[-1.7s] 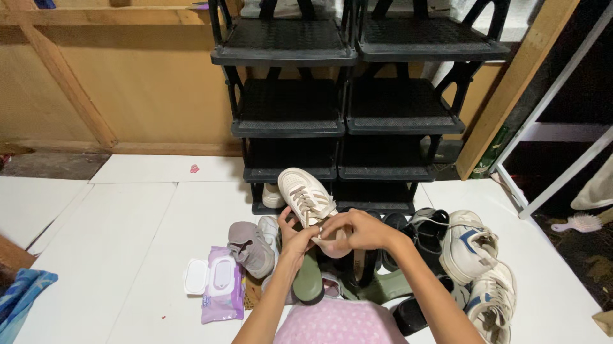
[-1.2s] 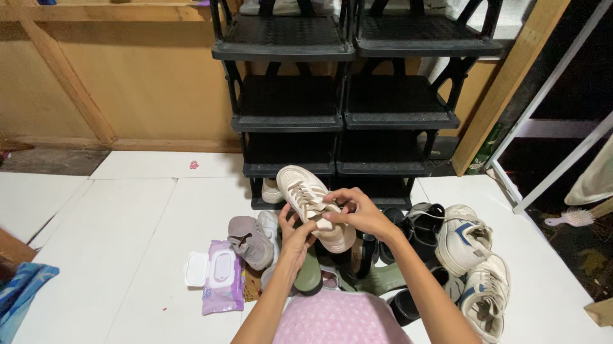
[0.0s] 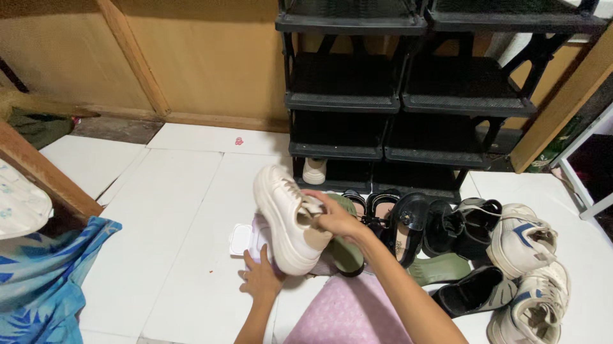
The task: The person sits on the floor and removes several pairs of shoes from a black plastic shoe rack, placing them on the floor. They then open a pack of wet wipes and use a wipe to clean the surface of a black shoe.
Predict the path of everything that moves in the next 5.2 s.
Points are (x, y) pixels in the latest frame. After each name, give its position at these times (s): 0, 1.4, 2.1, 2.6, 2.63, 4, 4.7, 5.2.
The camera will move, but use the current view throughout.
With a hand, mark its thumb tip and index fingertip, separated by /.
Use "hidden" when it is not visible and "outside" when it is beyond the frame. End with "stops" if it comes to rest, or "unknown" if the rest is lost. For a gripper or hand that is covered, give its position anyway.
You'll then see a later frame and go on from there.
cream sneaker with tan stripes: (287, 222) (268, 254) (266, 251) (272, 243) (272, 243) (267, 237) (270, 240) (273, 245)
purple wet wipes pack: (259, 239) (221, 261) (217, 266) stops
left hand: (288, 276)/(264, 247) (239, 280)/(221, 273) (266, 244)/(245, 245) (268, 239)/(257, 218) (268, 239)/(258, 218) (262, 244)/(254, 221) (258, 233)/(252, 217) (263, 240)/(253, 225)
right hand: (315, 228)/(303, 193) (290, 250)/(284, 231) (287, 255)/(283, 241) (309, 191)/(307, 183) (310, 192)/(308, 184) (317, 167)/(326, 164) (325, 166)/(322, 174) (326, 166)/(322, 172)

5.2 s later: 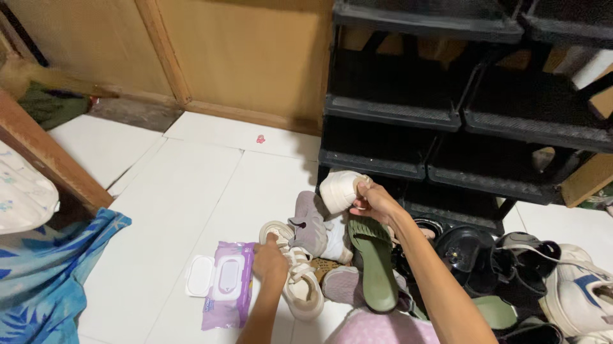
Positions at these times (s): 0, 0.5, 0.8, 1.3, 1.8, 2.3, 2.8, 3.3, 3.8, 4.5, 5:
cream sneaker with tan stripes: (297, 272) (295, 275) (298, 277) (302, 305) stops
cream sneaker with tan stripes: (342, 191) (340, 203) (323, 229) (290, 248) (312, 271) (321, 278) (305, 299) (361, 323) stops
purple wet wipes pack: (229, 283) (229, 283) (229, 283) (229, 283) (229, 283) (229, 283) (233, 278) (233, 275) (238, 276) (234, 246) (310, 225)
left hand: (280, 256)/(271, 237) (283, 256)/(271, 240) (287, 251)/(271, 238) (269, 230)/(275, 247) (296, 248)/(287, 272) (275, 241)/(254, 251) (240, 263)/(218, 262) (219, 288)/(173, 298) (212, 279)/(211, 285) (200, 261)/(201, 259) (274, 233)/(273, 223)
right hand: (359, 183)/(354, 188) (350, 196)/(349, 193) (329, 222)/(337, 214) (312, 274)/(319, 255) (344, 287)/(341, 267) (337, 268)/(336, 253) (289, 256)/(289, 250) (271, 281)/(270, 277) (283, 286)/(280, 283) (289, 271)/(287, 266) (365, 228)/(360, 219)

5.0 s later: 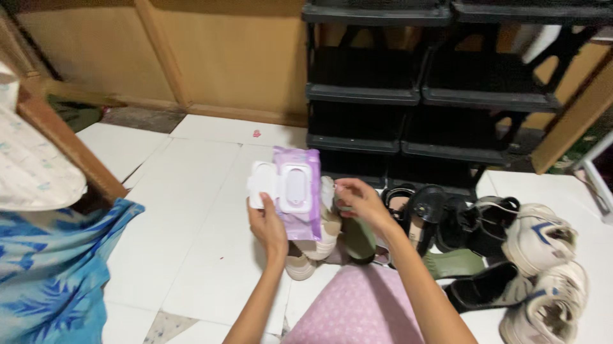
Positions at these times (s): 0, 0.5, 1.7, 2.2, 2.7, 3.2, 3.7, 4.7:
purple wet wipes pack: (296, 193) (394, 264) (387, 288) (384, 290) stops
left hand: (264, 196)/(264, 191) (373, 225)/(374, 223) (371, 251)/(366, 255) (375, 252)/(371, 254) stops
right hand: (341, 190)/(338, 186) (418, 241)/(425, 238) (381, 287)/(395, 271) (385, 288)/(398, 277) (384, 282)/(391, 278) (386, 291)/(377, 284) stops

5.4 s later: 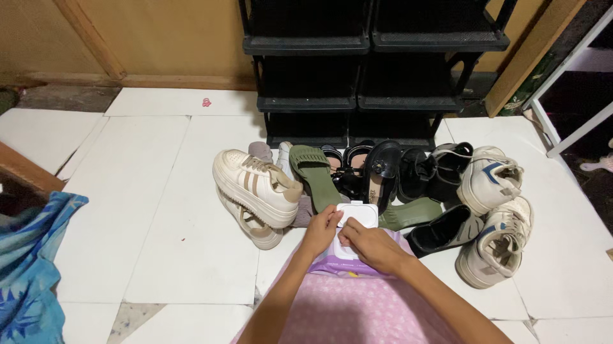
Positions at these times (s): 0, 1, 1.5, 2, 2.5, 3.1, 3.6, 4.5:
left hand: (341, 213)/(336, 218) (341, 212)/(336, 218) (342, 212)/(339, 216) (342, 211)/(339, 215) (338, 210)/(334, 214) (361, 246)/(357, 240) (349, 241)/(353, 237) (358, 238)/(357, 235)
right hand: (349, 242)/(347, 239) (343, 244)/(354, 244) (347, 240)/(356, 245) (352, 239)/(360, 246) (373, 232)/(374, 238) (379, 231)/(382, 237) stops

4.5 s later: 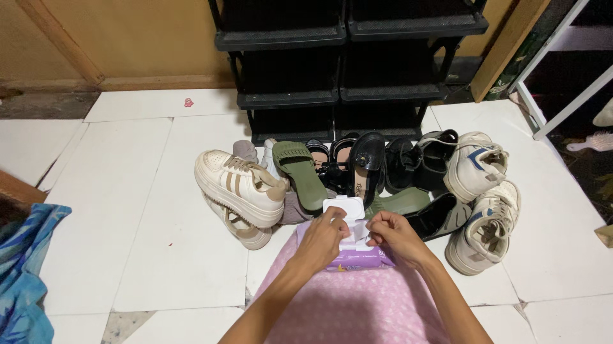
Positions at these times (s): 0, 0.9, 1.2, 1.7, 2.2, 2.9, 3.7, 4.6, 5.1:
white wet wipe: hidden (347, 228) (345, 228) (334, 212) (308, 184) (328, 265) (305, 218) (300, 212) (302, 219)
left hand: (345, 233)/(345, 230) (340, 217)/(339, 214) (344, 220)/(341, 217) (305, 188)/(311, 182) (266, 163)/(277, 156) (349, 243)/(344, 242) (314, 193)/(316, 198) (307, 188)/(309, 195) (312, 200)/(312, 201)
right hand: (369, 225)/(372, 230) (372, 224)/(371, 230) (372, 224)/(371, 230) (368, 224)/(366, 231) (345, 228)/(349, 230) (367, 220)/(360, 223) (341, 233)/(344, 238) (335, 233)/(349, 232) (331, 238)/(342, 237)

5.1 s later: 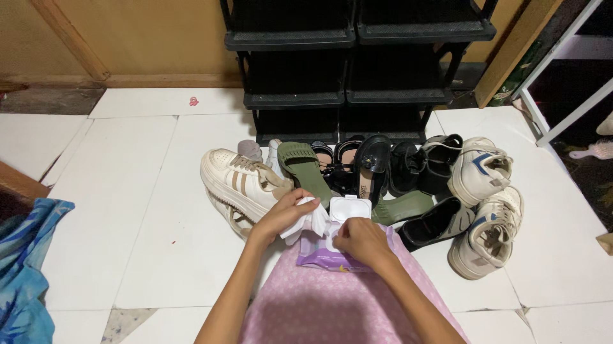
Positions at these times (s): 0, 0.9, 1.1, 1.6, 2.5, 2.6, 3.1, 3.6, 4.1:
purple wet wipes pack: (340, 248) (349, 250) stops
white wet wipe: (307, 221) (318, 262) (316, 265) (313, 266) (313, 268) (314, 269) (287, 238) (286, 248) (310, 276)
left hand: (318, 202)/(317, 203) (326, 246)/(341, 230) (324, 248)/(346, 235) (325, 254)/(353, 230) (329, 257)/(351, 229) (329, 257)/(349, 237) (342, 269)/(346, 239) (341, 270)/(349, 238) (330, 259)/(346, 238)
right hand: (335, 240)/(346, 240) (360, 237)/(365, 245) (364, 228)/(365, 240) (365, 228)/(362, 236) (368, 228)/(365, 234) (369, 227)/(365, 234) (369, 228)/(366, 234) (368, 226)/(364, 232) (363, 228)/(357, 234)

